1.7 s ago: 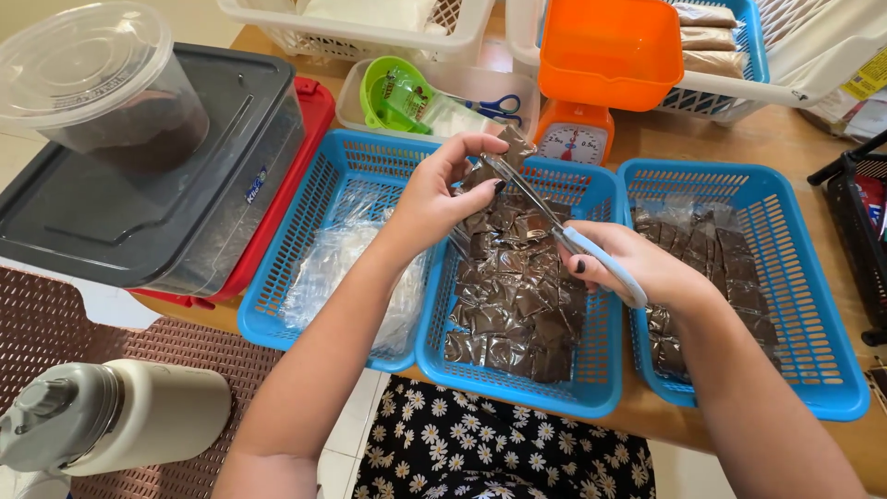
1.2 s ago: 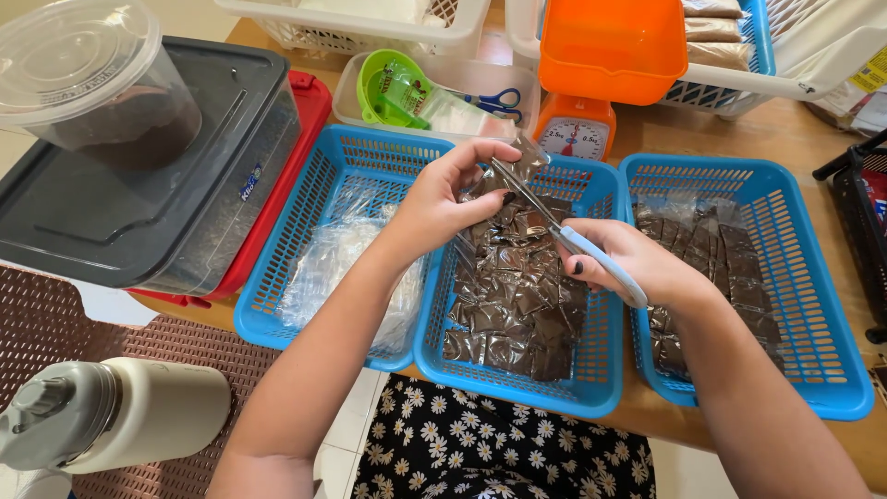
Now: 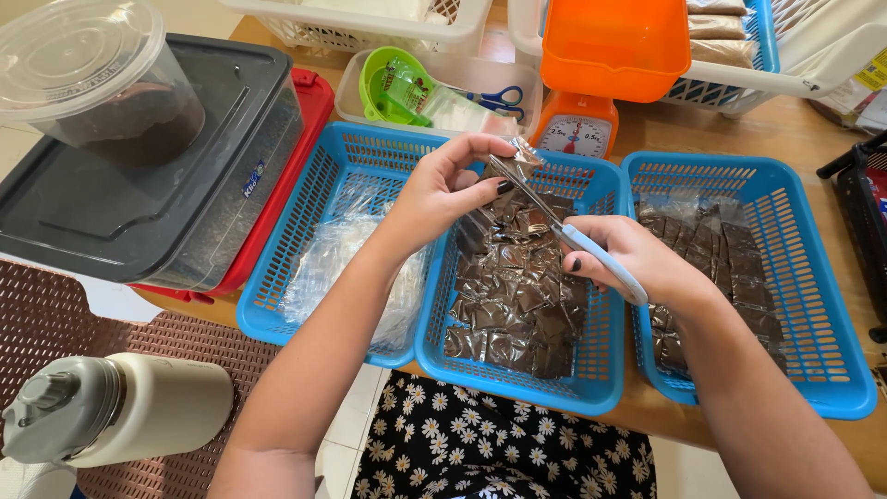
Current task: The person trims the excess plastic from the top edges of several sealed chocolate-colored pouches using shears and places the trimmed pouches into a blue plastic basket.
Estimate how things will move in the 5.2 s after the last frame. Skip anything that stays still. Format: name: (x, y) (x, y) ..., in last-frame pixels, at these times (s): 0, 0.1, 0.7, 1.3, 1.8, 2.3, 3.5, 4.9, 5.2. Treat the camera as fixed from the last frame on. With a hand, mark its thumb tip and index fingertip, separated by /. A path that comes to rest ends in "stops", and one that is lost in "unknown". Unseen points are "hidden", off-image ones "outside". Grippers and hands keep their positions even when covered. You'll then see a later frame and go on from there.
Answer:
shears with light blue handles: (560, 227) (561, 226) (559, 229) (560, 230) (558, 230) (556, 230) (555, 232) (566, 203) (586, 189)
strip of sealed brown pouches: (509, 165) (508, 165) (516, 166) (518, 171) (519, 173) (521, 179) (527, 187) (529, 212) (540, 204)
left hand: (504, 184)/(509, 147) (510, 183)/(513, 149) (507, 191)/(509, 150) (501, 196)/(510, 156) (502, 198)/(514, 155) (509, 206)/(520, 161) (525, 214)/(534, 166) (533, 219)/(544, 170) (546, 226)/(560, 192)
right hand: (557, 257)/(576, 268) (558, 256)/(576, 268) (575, 257)/(565, 268) (571, 258)/(569, 269) (562, 260)/(577, 270) (564, 260)/(571, 271) (559, 270)/(570, 271) (548, 243)/(550, 234) (555, 212)/(559, 210)

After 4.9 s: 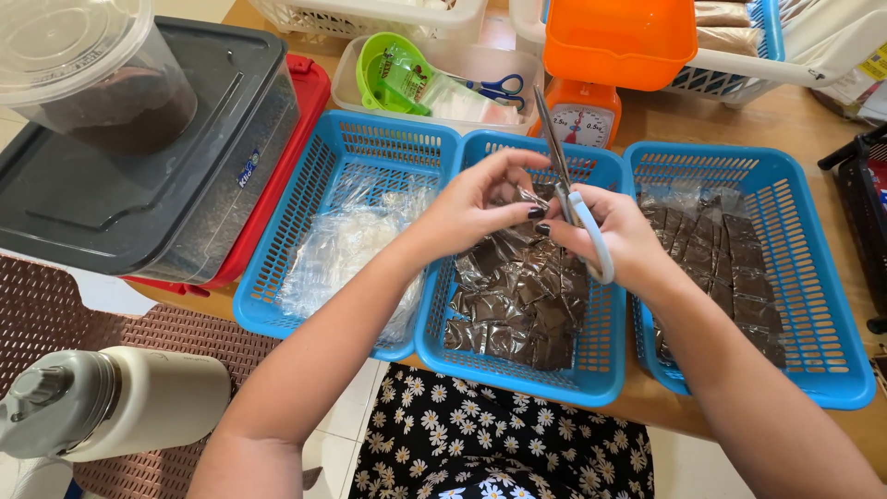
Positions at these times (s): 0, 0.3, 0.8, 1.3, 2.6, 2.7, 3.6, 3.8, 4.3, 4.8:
shears with light blue handles: (568, 194) (589, 180) (599, 169) (553, 218) stops
strip of sealed brown pouches: (531, 202) (542, 194) (550, 187) (501, 138) (519, 162) (519, 162) (522, 167) (525, 169) (531, 178) (533, 179)
left hand: (535, 210)/(547, 159) (548, 217)/(563, 182) (526, 208)/(544, 184) (493, 164)/(500, 122) (508, 189)/(526, 142) (509, 189)/(527, 143) (514, 195)/(529, 144) (520, 196)/(534, 143) (521, 202)/(542, 149) (527, 208)/(544, 152)
right hand: (550, 234)/(552, 225) (557, 203)/(562, 201) (566, 193)/(573, 191) (554, 237)/(560, 260) (557, 241)/(556, 258) (555, 242)/(556, 258) (552, 249)/(562, 260) (555, 246)/(557, 259) (554, 244)/(555, 258) (549, 241)/(558, 258)

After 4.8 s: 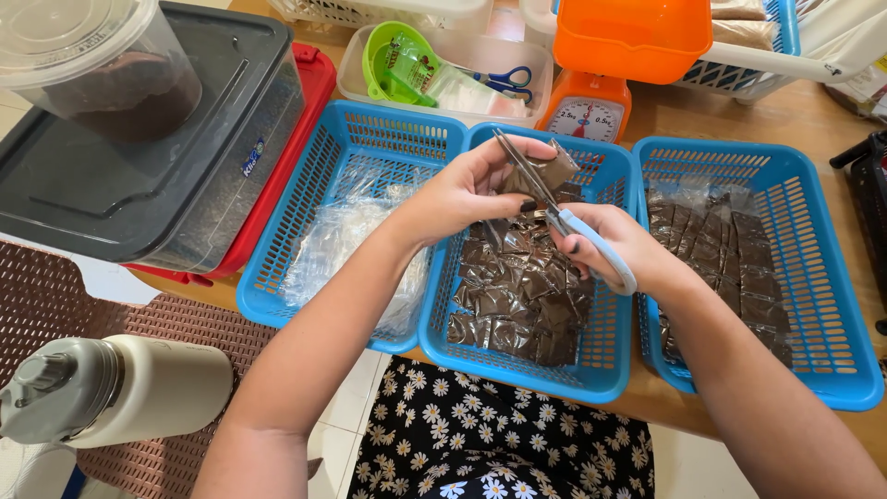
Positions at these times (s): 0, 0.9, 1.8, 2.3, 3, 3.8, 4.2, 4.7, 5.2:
shears with light blue handles: (556, 213) (573, 191) (611, 163) (562, 216) stops
strip of sealed brown pouches: (542, 172) (536, 209) (559, 188) (513, 139) (527, 157) (526, 157) (527, 158) (529, 165) (528, 165)
left hand: (535, 201)/(554, 144) (543, 229)/(561, 161) (530, 208)/(557, 177) (505, 167)/(513, 127) (512, 185)/(529, 149) (519, 184)/(537, 142) (517, 186)/(539, 142) (527, 192)/(540, 139) (525, 193)/(538, 141)
right hand: (557, 236)/(565, 253) (561, 222)/(560, 227) (585, 186)/(586, 193) (562, 231)/(569, 256) (562, 232)/(571, 256) (568, 229)/(568, 255) (567, 228)/(577, 256) (564, 235)/(571, 258) (559, 241)/(576, 257)

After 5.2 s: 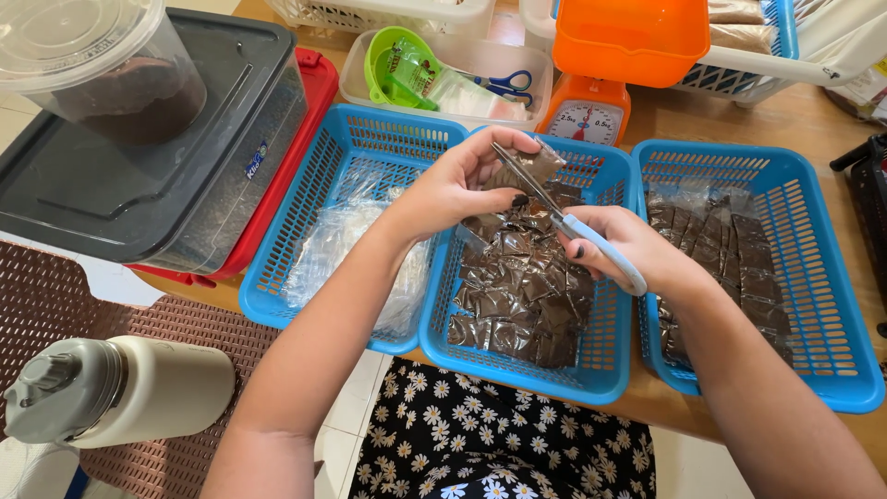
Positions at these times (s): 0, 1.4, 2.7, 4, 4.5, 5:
shears with light blue handles: (560, 218) (567, 196) (566, 206) (565, 217) stops
strip of sealed brown pouches: (528, 168) (532, 208) (510, 134) (531, 158) stops
left hand: (525, 196)/(538, 144) (539, 228)/(556, 165) (506, 158)/(511, 125) (515, 187)/(532, 149) stops
right hand: (559, 243)/(576, 259) (561, 228)/(558, 230) (564, 220)/(569, 239) (569, 227)/(570, 256) stops

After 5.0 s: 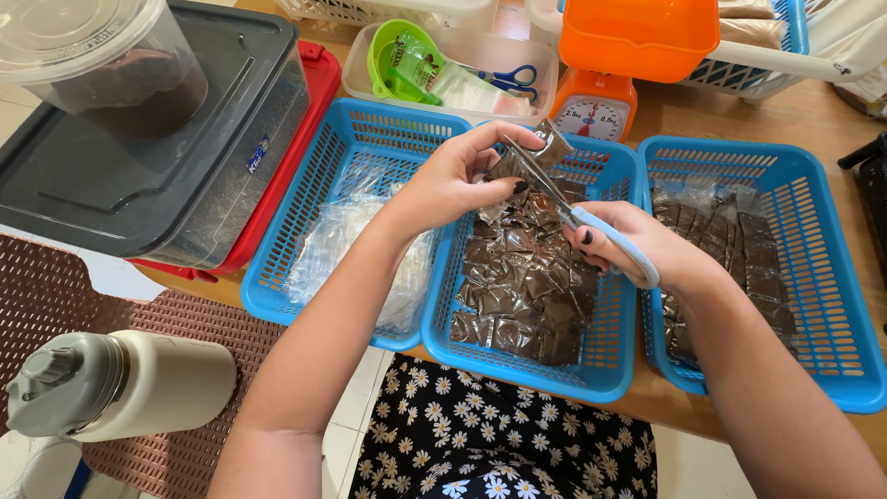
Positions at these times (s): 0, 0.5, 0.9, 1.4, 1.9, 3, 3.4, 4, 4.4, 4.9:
shears with light blue handles: (570, 212) (567, 211) (566, 213) (566, 215) (563, 216) (586, 186) (612, 167) (626, 158) (571, 203) (566, 213)
strip of sealed brown pouches: (536, 152) (536, 155) (532, 161) (534, 163) (540, 174) (540, 205) (557, 189) (568, 185) (520, 114) (539, 147)
left hand: (515, 185)/(533, 146) (518, 189)/(537, 142) (524, 193)/(541, 145) (525, 195)/(545, 141) (536, 205)/(555, 145) (542, 219)/(560, 137) (536, 203)/(559, 151) (538, 202)/(567, 193) (493, 155)/(509, 123) (508, 180)/(529, 156)
right hand: (570, 225)/(574, 252) (566, 225)/(574, 252) (567, 230)/(578, 257) (564, 234)/(586, 260) (567, 230)/(569, 255) (568, 206)/(564, 211) (581, 195)/(581, 190) (593, 184)/(593, 179) (570, 213)/(564, 240) (564, 233)/(584, 255)

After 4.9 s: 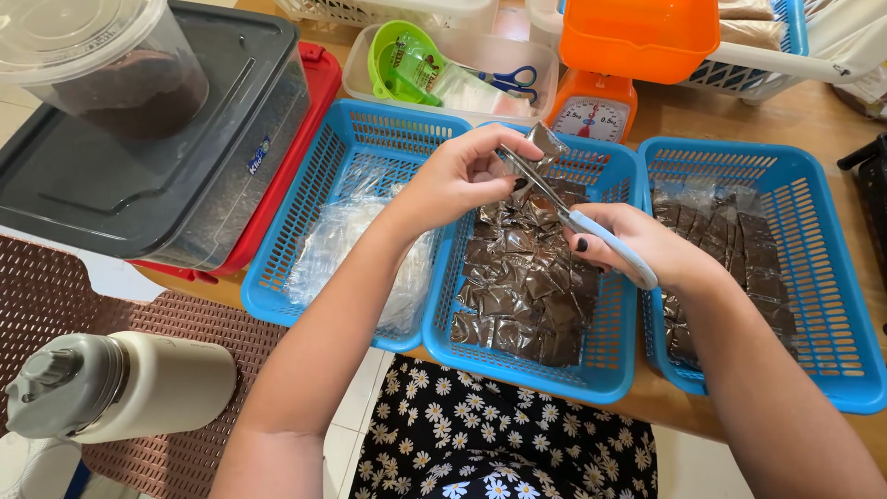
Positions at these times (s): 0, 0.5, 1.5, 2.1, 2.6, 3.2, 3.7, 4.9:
shears with light blue handles: (567, 213) (565, 214) (567, 215) (566, 213) (568, 216) (566, 216) (562, 216) (795, 119)
strip of sealed brown pouches: (541, 148) (540, 149) (537, 148) (541, 147) (542, 153) (550, 165) (563, 175) hidden
left hand: (509, 181)/(530, 156) (506, 183)/(529, 159) (503, 181)/(527, 153) (507, 182)/(528, 151) (515, 188)/(532, 152) (533, 197)/(545, 156) (542, 211)/(566, 169) (356, 225)/(361, 209)
right hand: (565, 234)/(585, 256) (561, 238)/(588, 255) (563, 236)/(587, 256) (564, 238)/(589, 257) (562, 243)/(589, 257) (559, 246)/(583, 259) (556, 243)/(583, 260) (805, 154)/(729, 152)

